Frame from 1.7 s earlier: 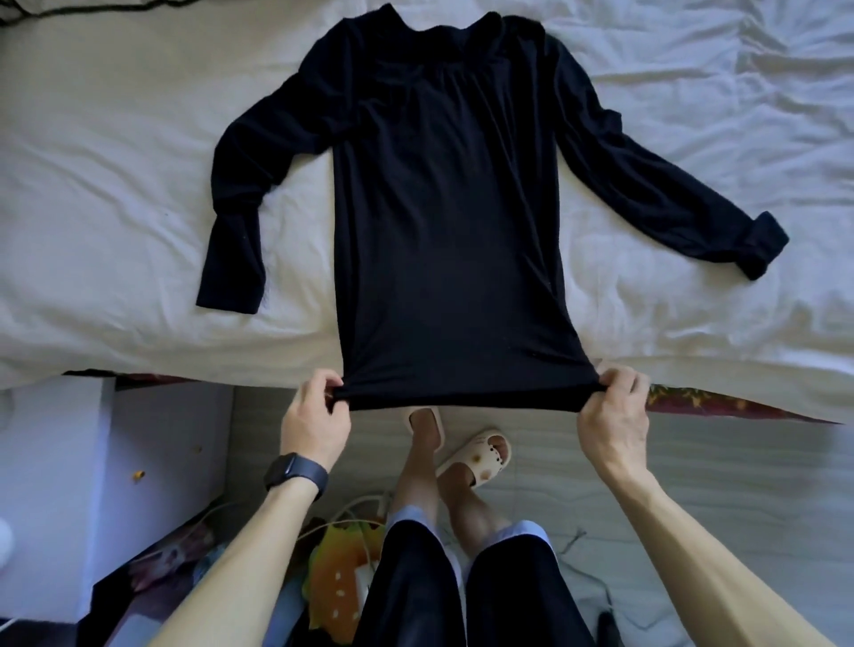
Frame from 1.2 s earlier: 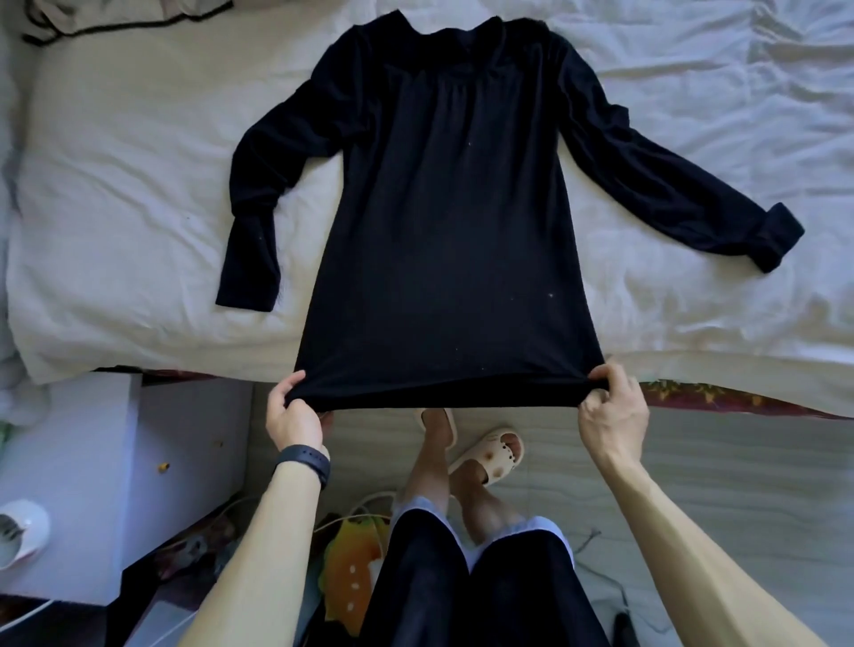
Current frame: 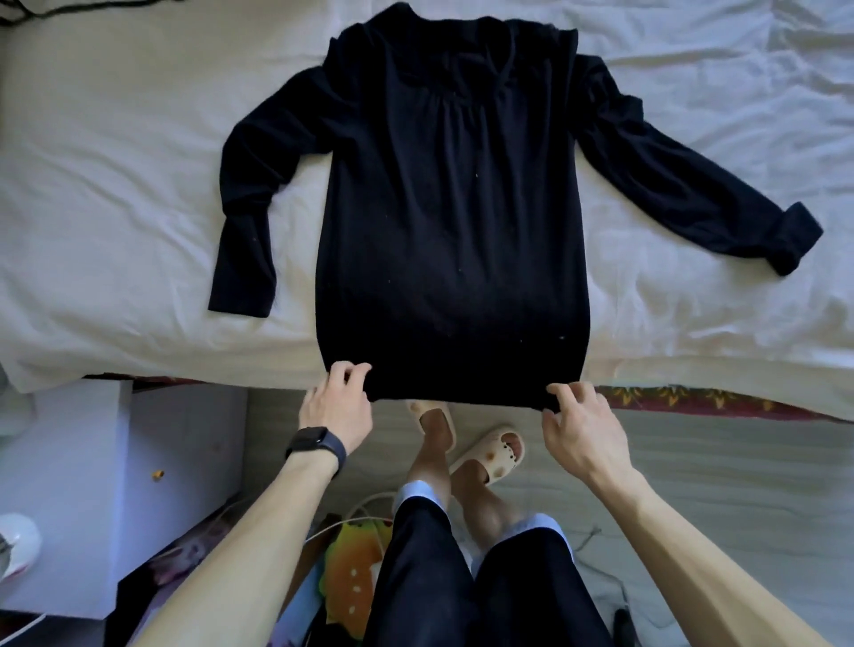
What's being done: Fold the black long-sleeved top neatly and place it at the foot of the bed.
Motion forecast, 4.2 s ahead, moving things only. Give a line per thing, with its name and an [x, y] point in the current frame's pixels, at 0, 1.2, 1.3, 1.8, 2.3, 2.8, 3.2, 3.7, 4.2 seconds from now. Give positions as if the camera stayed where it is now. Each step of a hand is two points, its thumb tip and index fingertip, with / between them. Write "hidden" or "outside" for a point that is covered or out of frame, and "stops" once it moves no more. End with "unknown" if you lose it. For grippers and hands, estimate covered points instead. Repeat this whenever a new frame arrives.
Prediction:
black long-sleeved top: [454, 220] [458, 162] [456, 167] [445, 214] [518, 140] [537, 122] [633, 81] [714, 49] [794, 21]
left hand: [360, 393]/[364, 365] outside outside/[364, 10] [555, 134]/[566, 96] [580, 95]/[568, 76] [643, 89]/[636, 59] [780, 140]/[796, 94] [771, 167]/[791, 99] outside
right hand: [551, 412]/[555, 389] [586, 5]/[592, 15] [568, 15]/[579, 23] [679, 152]/[712, 150] outside outside outside outside outside

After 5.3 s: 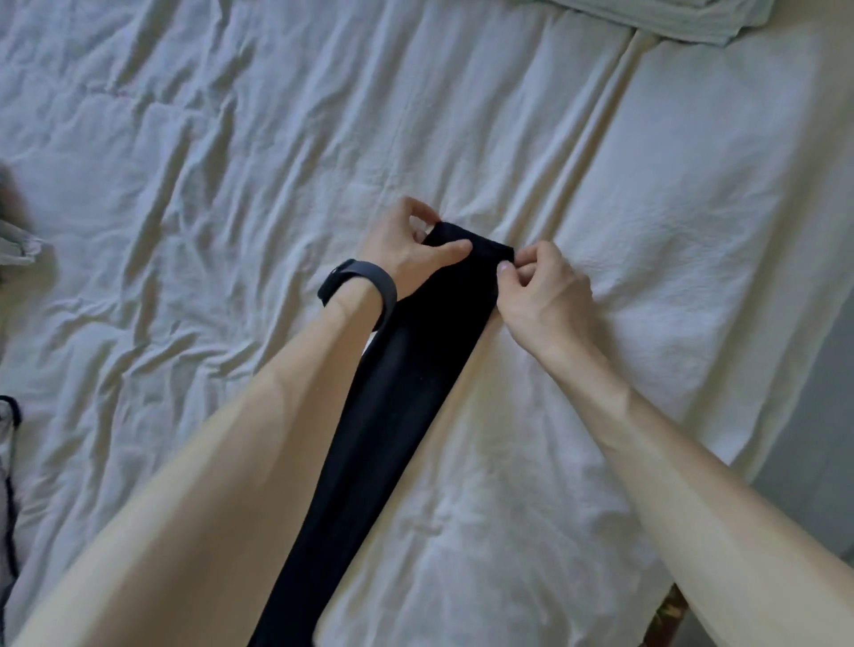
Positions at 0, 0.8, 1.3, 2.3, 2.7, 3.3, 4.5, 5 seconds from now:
black long-sleeved top: [294, 620] outside outside outside outside outside outside outside
left hand: [468, 240]/[436, 222] [328, 499]/[253, 498] outside outside outside outside outside outside
right hand: [508, 258]/[514, 266] [404, 336]/[404, 271] outside outside outside outside outside outside

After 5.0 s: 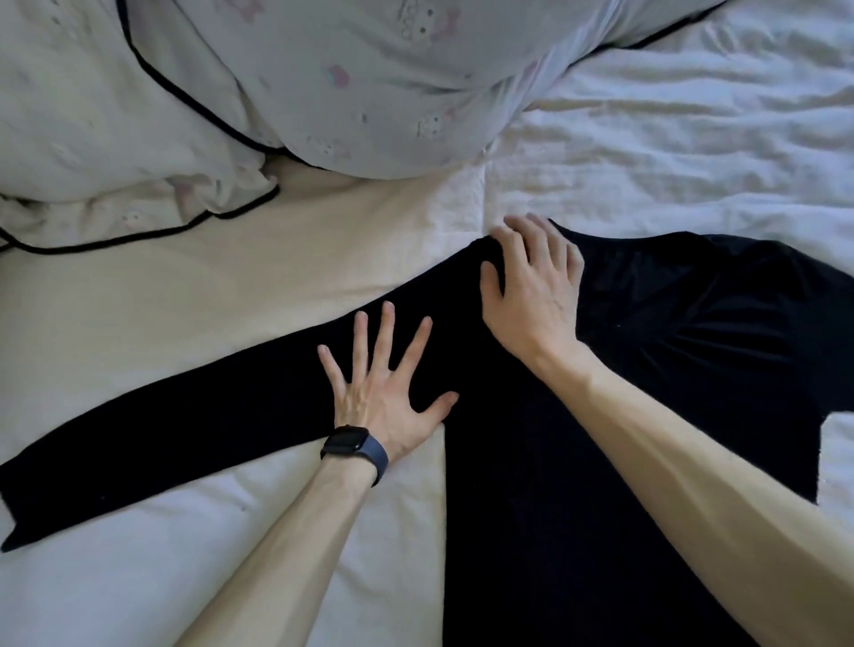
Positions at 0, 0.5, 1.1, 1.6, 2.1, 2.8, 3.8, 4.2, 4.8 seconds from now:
black long-sleeved top: [634, 514] [600, 494] [312, 501] [256, 558] [574, 508] [632, 506] [638, 517] [622, 483] [622, 483]
left hand: [450, 391]/[421, 319] [102, 468]/[59, 433] [52, 500]/[19, 515] [8, 478]/outside [225, 432]/[195, 386] outside outside [616, 610]/[601, 545] [753, 581]/[717, 510]
right hand: [493, 268]/[497, 237] [429, 389]/[426, 330] [35, 451]/[66, 419] [52, 431]/[56, 394] [460, 385]/[475, 333] outside outside [689, 624]/[704, 559] outside

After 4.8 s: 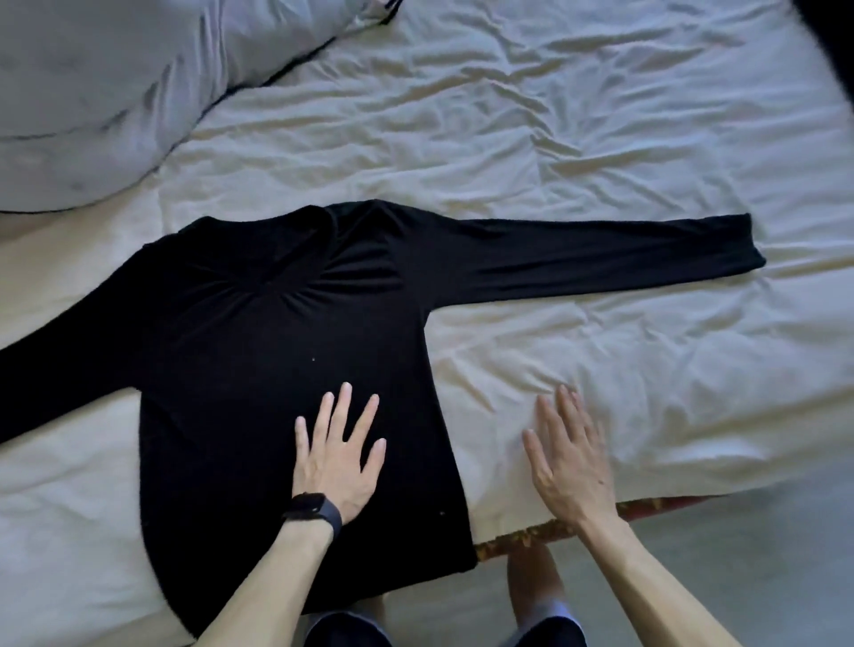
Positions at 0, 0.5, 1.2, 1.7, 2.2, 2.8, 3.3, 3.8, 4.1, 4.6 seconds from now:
black long-sleeved top: [294, 394] [359, 352] [338, 368] [301, 402] [299, 403] [306, 413] [302, 405] [304, 391] [313, 379] [307, 375]
left hand: [378, 440]/[367, 399] [611, 275]/[606, 239] [628, 191]/[604, 233] [205, 512]/[222, 498] [191, 592]/[174, 598] [349, 243]/[320, 239] [360, 227]/[352, 235] [381, 215]/[371, 216] [370, 224]/[354, 223] [343, 213]/[323, 199]
right hand: [529, 433]/[542, 392] [731, 239]/[730, 252] [587, 271]/[585, 255] [377, 480]/[373, 428] [362, 439]/[377, 407] [386, 302]/[373, 324] [383, 305]/[378, 307] [402, 304]/[389, 309] [388, 306]/[384, 321] [397, 333]/[407, 333]

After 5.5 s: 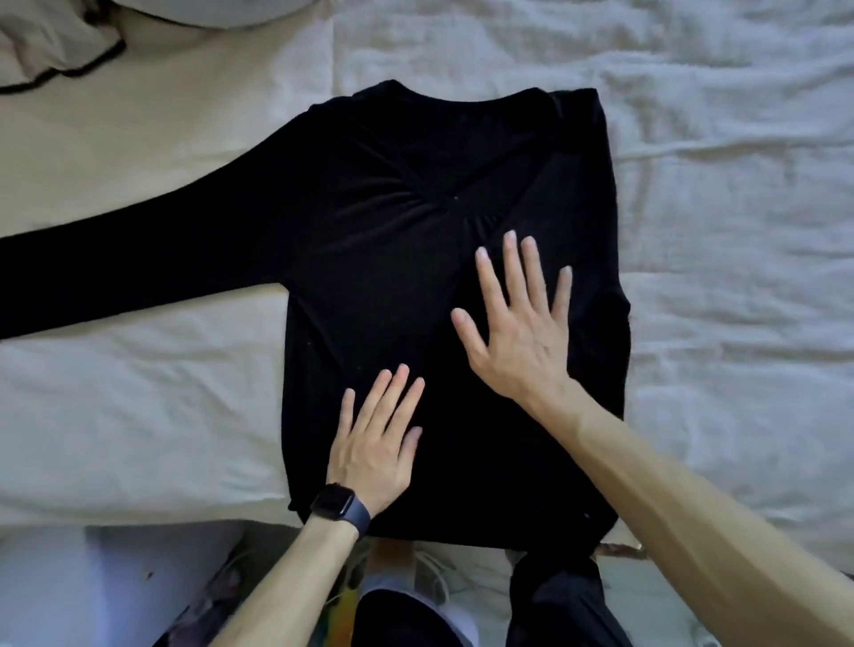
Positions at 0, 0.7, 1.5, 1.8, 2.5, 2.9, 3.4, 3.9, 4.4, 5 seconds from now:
black long-sleeved top: [454, 327] [444, 357] [446, 364] [443, 375] [441, 365] [445, 358] [461, 347] [457, 333] [457, 333] [378, 346]
left hand: [413, 430]/[414, 376] [329, 464]/[315, 461] [316, 511]/[307, 497] [323, 483]/[313, 471] [380, 374]/[373, 380] [445, 323]/[424, 322] [459, 322]/[445, 298] [444, 441]/[438, 368] [405, 468]/[379, 399] outside
right hand: [462, 311]/[491, 251] [376, 459]/[393, 491] [361, 530]/[361, 531] [417, 486]/[427, 494] [467, 428]/[472, 436] [525, 347]/[521, 366] [567, 358]/[565, 368] [518, 326]/[568, 279] [451, 381]/[475, 322] [158, 313]/[182, 264]

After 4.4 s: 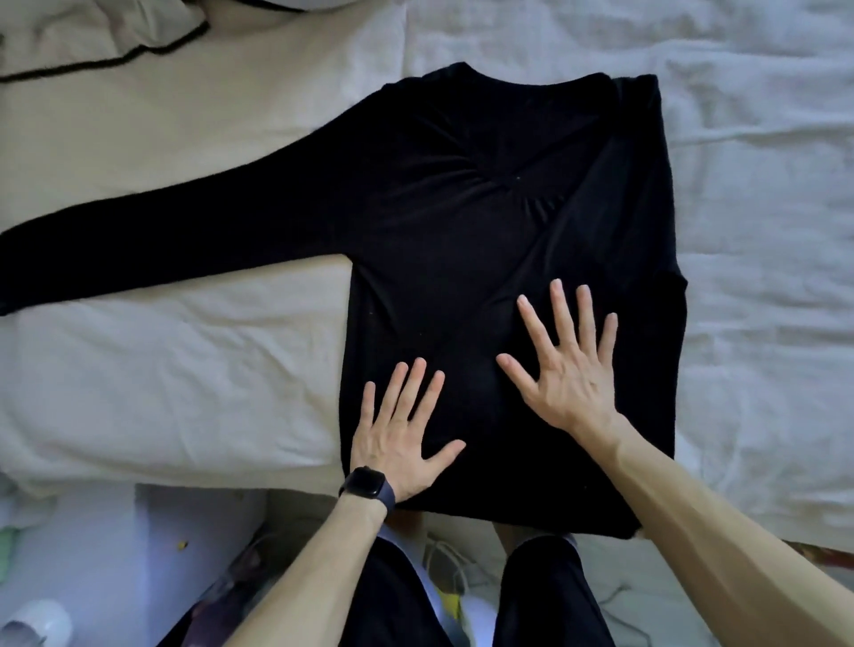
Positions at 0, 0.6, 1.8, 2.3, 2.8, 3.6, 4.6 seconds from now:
black long-sleeved top: [510, 307] [447, 308] [408, 352] [506, 358] [519, 371] [500, 337] [457, 299]
left hand: [456, 438]/[433, 370] [36, 283]/outside [324, 435]/[332, 375] [456, 410]/[480, 358] [471, 441]/[516, 388] [373, 266]/[363, 233] [367, 215]/[366, 229]
right hand: [505, 354]/[530, 298] [237, 274]/[258, 231] [415, 449]/[404, 427] [598, 538]/[593, 522] [604, 532]/[602, 544] [467, 266]/[497, 241] [402, 105]/[397, 102]

